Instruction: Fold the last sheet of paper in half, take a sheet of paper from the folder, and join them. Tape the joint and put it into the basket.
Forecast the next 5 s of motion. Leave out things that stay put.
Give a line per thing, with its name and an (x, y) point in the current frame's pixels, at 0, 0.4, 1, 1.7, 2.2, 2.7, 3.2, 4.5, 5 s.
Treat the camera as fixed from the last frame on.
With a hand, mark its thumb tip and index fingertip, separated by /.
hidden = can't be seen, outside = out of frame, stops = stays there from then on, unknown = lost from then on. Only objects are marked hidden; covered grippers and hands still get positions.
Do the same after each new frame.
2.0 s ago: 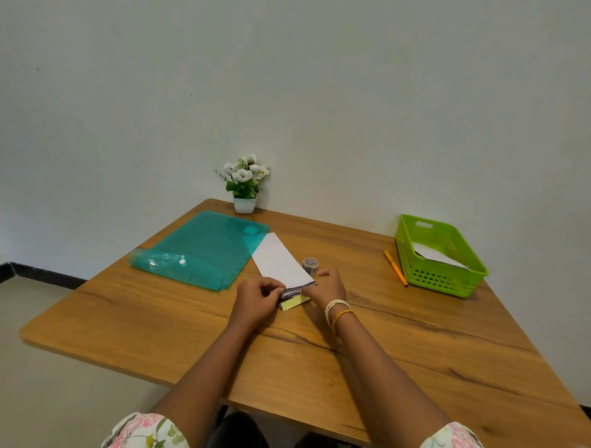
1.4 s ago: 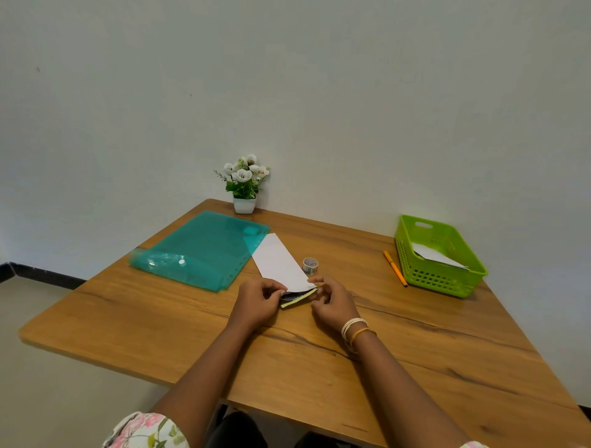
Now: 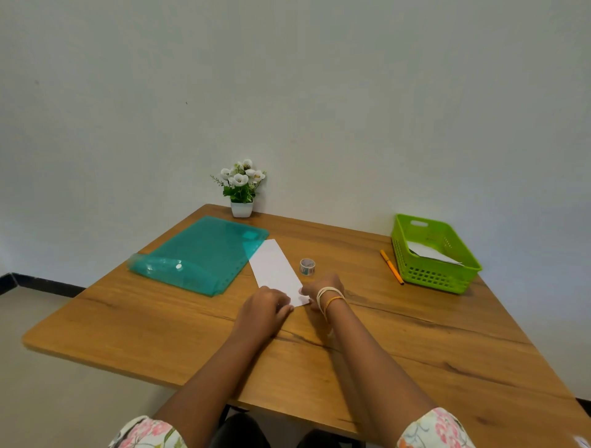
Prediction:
white folded paper envelope: (276, 271) (272, 266) (292, 263) (317, 301) (323, 297) (318, 296) (304, 293) stops
small roll of patterned tape: (307, 266) (307, 266) (307, 266) (307, 266) (307, 266) (314, 271) (343, 285) (346, 294) (351, 294)
left hand: (293, 301)/(290, 293) (282, 299)/(285, 280) (244, 270)/(246, 270) (262, 278)/(258, 283) (273, 278)/(264, 268) (318, 274)/(314, 269) (338, 295)/(339, 289) (343, 302)/(344, 291) (343, 293)/(348, 292)
right hand: (295, 291)/(309, 289) (290, 282)/(296, 284) (329, 260)/(335, 261) (373, 303)/(373, 296) (369, 295)/(372, 295) (368, 294)/(374, 295) (352, 297)/(352, 279) (349, 298)/(351, 290) (346, 304)/(354, 289)

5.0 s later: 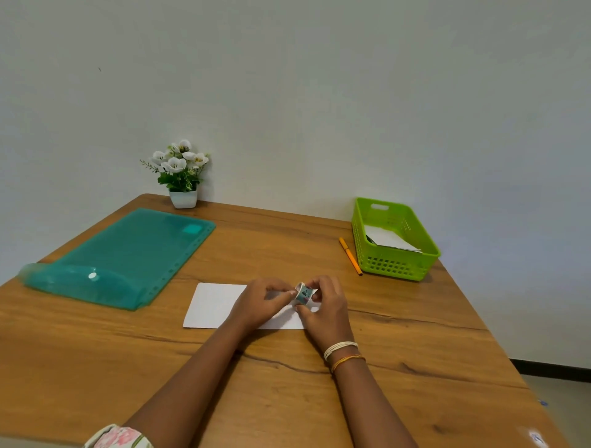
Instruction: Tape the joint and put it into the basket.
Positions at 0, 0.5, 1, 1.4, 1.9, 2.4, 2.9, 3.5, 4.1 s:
small roll of patterned tape: (303, 294) (299, 289) (299, 291) (300, 288) (301, 291) (299, 287) (292, 288) (294, 289) (296, 292)

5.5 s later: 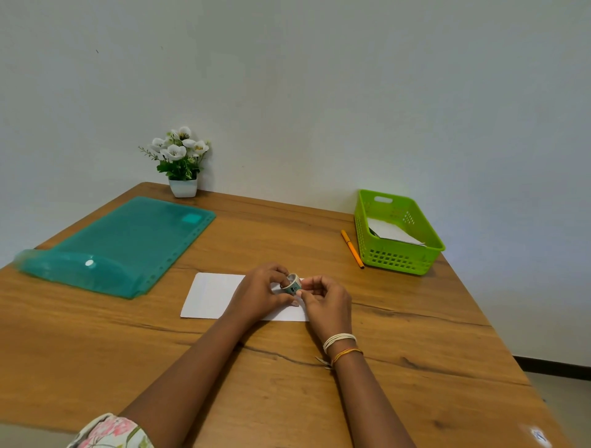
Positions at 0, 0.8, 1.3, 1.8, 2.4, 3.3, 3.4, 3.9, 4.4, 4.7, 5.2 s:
small roll of patterned tape: (291, 284) (292, 280) (290, 280) (292, 279) (295, 279) (296, 272) (296, 273) (293, 277) stops
left hand: (299, 300)/(295, 290) (294, 290)/(292, 277) (292, 294)/(283, 288) (294, 292)/(291, 287) (292, 276)/(301, 277) (291, 281)/(296, 271) (291, 282)/(297, 273) (289, 279)/(297, 281) stops
right hand: (299, 293)/(301, 285) (303, 287)/(304, 281) (297, 286)/(297, 289) (298, 290)/(296, 292) (297, 288)/(299, 293) (304, 279)/(298, 279) (304, 278)/(299, 279) (302, 281)/(298, 277) (298, 286)/(300, 291) stops

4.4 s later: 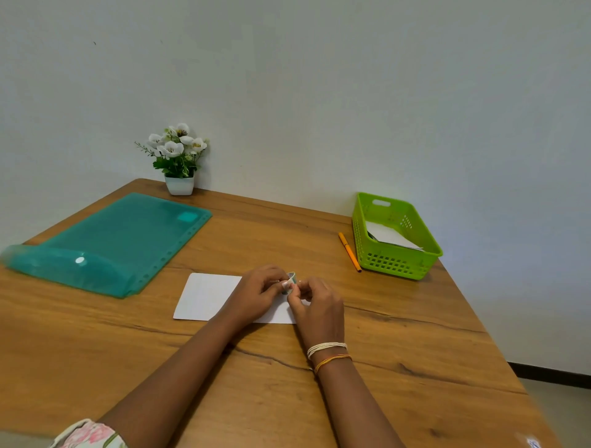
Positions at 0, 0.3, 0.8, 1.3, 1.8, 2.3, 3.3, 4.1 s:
small roll of patterned tape: (290, 280) (292, 281) (289, 280) (290, 283) (291, 283) (292, 282) (299, 267) (299, 265)
stamp-patterned piece of tape: hidden hidden hidden hidden hidden (303, 284) (323, 278) (312, 279)
left hand: (286, 282)/(292, 286) (288, 284)/(293, 287) (285, 282)/(292, 284) (286, 285)/(293, 286) (287, 285)/(293, 287) (285, 284)/(289, 286) (303, 270)/(302, 260) (306, 273)/(308, 274)
right hand: (295, 289)/(297, 294) (297, 288)/(301, 293) (296, 289)/(295, 290) (296, 288)/(293, 289) (296, 289)/(296, 288) (303, 289)/(305, 290) (319, 285)/(320, 288) (325, 286)/(323, 281)

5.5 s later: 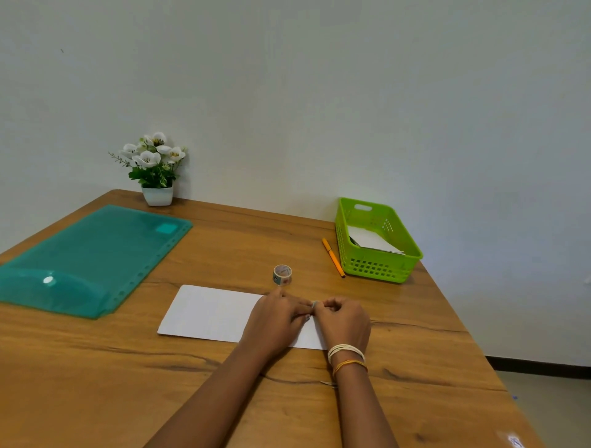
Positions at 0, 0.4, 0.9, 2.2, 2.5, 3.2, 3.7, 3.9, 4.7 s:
white folded paper envelope: (243, 317) (243, 317) (243, 317) (259, 358) (305, 317) (370, 222) (372, 236) stops
small roll of patterned tape: (282, 274) (282, 274) (282, 274) (282, 274) (282, 274) (282, 274) (282, 274) (282, 274) (289, 263)
stamp-patterned piece of tape: (313, 306) (316, 309) (316, 309) (312, 301) (291, 247) (355, 190) hidden hidden hidden
left hand: (309, 310)/(317, 301) (310, 308)/(312, 305) (312, 311)/(310, 296) (298, 327)/(278, 304) (301, 273)/(290, 269) (368, 255)/(371, 257) (369, 243)/(358, 232) (346, 240)/(346, 235) (296, 267)/(285, 250)
right hand: (319, 300)/(320, 304) (327, 307)/(323, 305) (331, 316)/(320, 307) (324, 315)/(328, 304) (318, 312)/(337, 310) (390, 242)/(394, 242) (392, 237)/(393, 239) (397, 234)/(405, 237) (335, 269)/(341, 277)

